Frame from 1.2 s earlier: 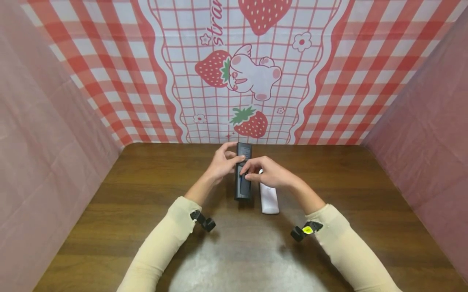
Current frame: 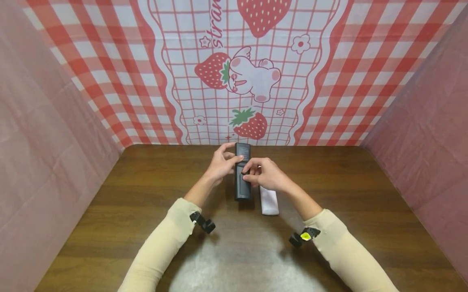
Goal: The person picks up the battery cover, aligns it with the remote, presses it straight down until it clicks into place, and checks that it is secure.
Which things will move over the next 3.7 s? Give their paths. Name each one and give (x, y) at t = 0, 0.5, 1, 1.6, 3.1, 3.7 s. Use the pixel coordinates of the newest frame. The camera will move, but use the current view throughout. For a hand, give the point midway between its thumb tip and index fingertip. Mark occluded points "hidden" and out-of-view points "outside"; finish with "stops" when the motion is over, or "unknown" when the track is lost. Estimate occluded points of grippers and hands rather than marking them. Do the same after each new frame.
black remote control: (243, 172) (243, 170) (243, 170) (243, 172) (237, 182) (237, 185)
black battery cover: (244, 184) (244, 182) (244, 182) (244, 185) (238, 194) (238, 196)
left hand: (244, 150) (243, 149) (243, 149) (243, 151) (238, 162) (238, 165)
right hand: (248, 176) (252, 168) (251, 164) (251, 164) (245, 174) (244, 177)

